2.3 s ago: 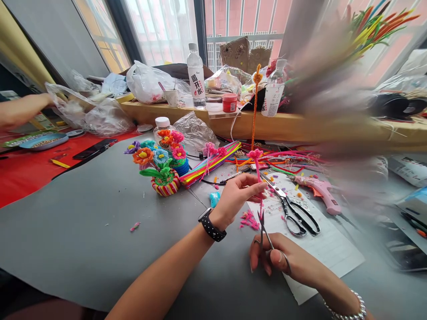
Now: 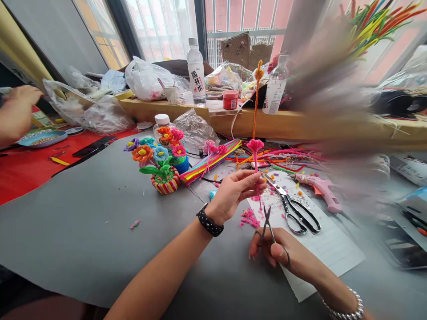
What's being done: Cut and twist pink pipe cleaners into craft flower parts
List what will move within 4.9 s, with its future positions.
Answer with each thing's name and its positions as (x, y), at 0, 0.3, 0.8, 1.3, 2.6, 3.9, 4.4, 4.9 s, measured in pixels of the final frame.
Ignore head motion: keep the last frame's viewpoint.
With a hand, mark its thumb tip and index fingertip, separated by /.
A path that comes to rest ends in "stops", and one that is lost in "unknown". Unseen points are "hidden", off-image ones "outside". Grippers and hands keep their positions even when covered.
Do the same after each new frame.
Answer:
left hand: (260, 175)/(262, 176) (262, 177)/(263, 178) (262, 178)/(264, 179) (262, 178)/(263, 180) (266, 180)/(261, 183) (266, 179)/(262, 184) (267, 181)/(263, 185) (260, 175)/(255, 178)
right hand: (275, 246)/(253, 259) (274, 251)/(255, 266) (276, 252)/(256, 268) (269, 247)/(263, 273) (268, 252)/(260, 272) (266, 253)/(259, 272) (262, 253)/(260, 273) (262, 235)/(275, 261)

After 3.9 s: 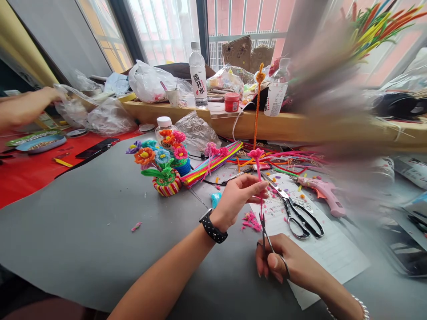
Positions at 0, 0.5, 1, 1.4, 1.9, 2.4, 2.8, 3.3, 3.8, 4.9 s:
small metal scissors: (265, 234) (265, 235) (272, 233) (273, 228) (264, 234) stops
left hand: (268, 183)/(264, 187) (269, 185)/(265, 188) (262, 178)/(257, 181) (262, 178)/(257, 181) (269, 184)/(262, 186) (269, 184)/(263, 187) (264, 179)/(257, 182) (262, 176)/(257, 181) (269, 184)/(262, 188) (266, 182)/(260, 186)
right hand: (269, 258)/(261, 277) (264, 258)/(262, 278) (264, 239)/(277, 267) (270, 248)/(257, 252) (269, 260)/(263, 273) (264, 258)/(266, 278) (260, 250)/(273, 276) (261, 250)/(267, 270) (267, 262)/(265, 274) (262, 254)/(273, 277)

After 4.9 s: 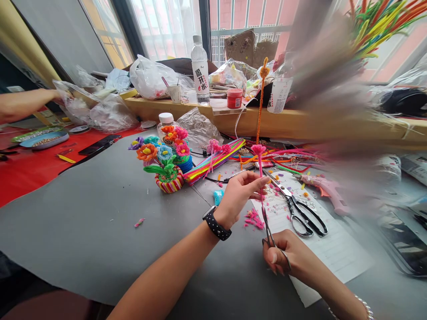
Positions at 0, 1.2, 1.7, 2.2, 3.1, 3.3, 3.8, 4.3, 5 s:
pink pipe cleaner flower with stem: (261, 174) (261, 172) (293, 199) (294, 200) (271, 181) (276, 185) (269, 192) (265, 196) (265, 197)
small metal scissors: (269, 234) (276, 232) (287, 234) (290, 243) (293, 214) (298, 214) (292, 220) (278, 226) (268, 235)
left hand: (271, 179)/(263, 183) (268, 175)/(264, 181) (297, 213)/(288, 215) (297, 214)/(286, 218) (277, 185)/(276, 190) (283, 190)/(280, 198) (266, 177)/(271, 177) (263, 175)/(266, 177) (265, 176)/(267, 179)
right hand: (266, 252)/(276, 274) (263, 240)/(271, 269) (277, 244)/(278, 276) (293, 260)/(283, 287) (277, 219)/(274, 235) (278, 218)/(271, 222) (269, 224)/(276, 241) (278, 242)/(264, 254) (288, 265)/(263, 279)

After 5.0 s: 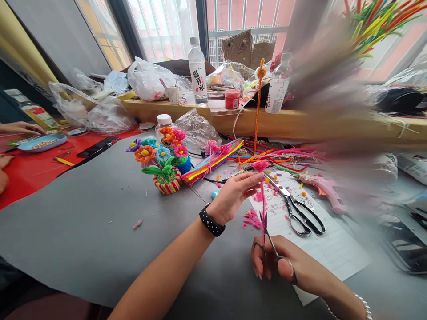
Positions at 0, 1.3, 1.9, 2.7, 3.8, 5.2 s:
pink pipe cleaner flower with stem: (263, 196) (258, 188) (258, 189) (266, 199) (263, 198) (264, 196)
small metal scissors: (266, 235) (271, 232) (274, 224) (274, 222) (270, 226) (269, 226)
left hand: (262, 176)/(264, 179) (253, 169)/(253, 170) (254, 170)/(255, 173) (267, 181)/(267, 185) (264, 178)/(263, 183) (261, 174)/(259, 178)
right hand: (285, 264)/(262, 278) (270, 240)/(281, 268) (290, 243)/(260, 259) (283, 235)/(274, 261) (278, 242)/(276, 269) (273, 240)/(278, 266)

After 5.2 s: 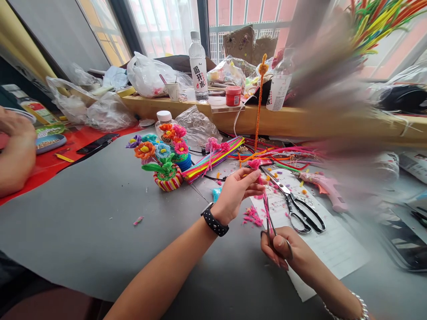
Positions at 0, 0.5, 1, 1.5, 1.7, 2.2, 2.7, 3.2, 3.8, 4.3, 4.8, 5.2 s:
pink pipe cleaner flower with stem: (264, 194) (264, 193) (266, 194) (265, 193) (264, 193) (261, 190) (264, 194) (267, 200) (267, 195) (266, 195) (262, 194) (270, 204)
left hand: (262, 171)/(260, 175) (261, 171)/(258, 175) (262, 172)/(260, 176) (261, 171)/(259, 175) (261, 171)/(259, 175) (259, 169)/(257, 173) (265, 173)/(264, 178) (272, 180)/(270, 186) (269, 176)/(266, 182) (266, 176)/(265, 181) (266, 173)/(263, 180) (276, 185)/(272, 188)
right hand: (274, 237)/(277, 263) (274, 236)/(269, 265) (277, 238)/(268, 264) (274, 236)/(272, 262) (270, 235)/(273, 262) (266, 238)/(280, 262) (282, 246)/(260, 256) (280, 245)/(267, 268) (275, 239)/(274, 265) (267, 236)/(279, 265) (269, 238)/(276, 266) (280, 244)/(266, 260)

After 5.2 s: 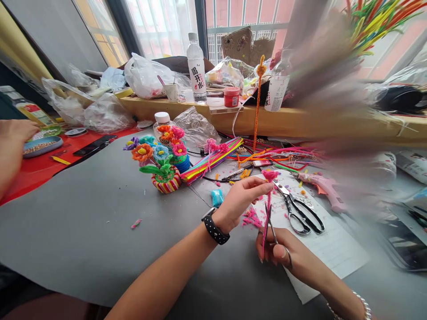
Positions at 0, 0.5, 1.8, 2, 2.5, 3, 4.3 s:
pink pipe cleaner flower with stem: (269, 205) (270, 206) (267, 201) (268, 203) (274, 210) (273, 210) (266, 215)
small metal scissors: (270, 226) (272, 226) (274, 226) (273, 227) (298, 216) (297, 219) (270, 228)
left hand: (275, 186)/(271, 190) (275, 184)/(272, 190) (272, 181)/(269, 187) (273, 183)/(269, 188) (278, 187)/(278, 182) (270, 180)/(273, 175) (278, 188)/(282, 188)
right hand: (280, 247)/(265, 262) (277, 241)/(274, 263) (271, 234)/(281, 262) (272, 237)/(271, 261) (268, 222)/(268, 236) (271, 219)/(274, 238) (261, 234)/(265, 262)

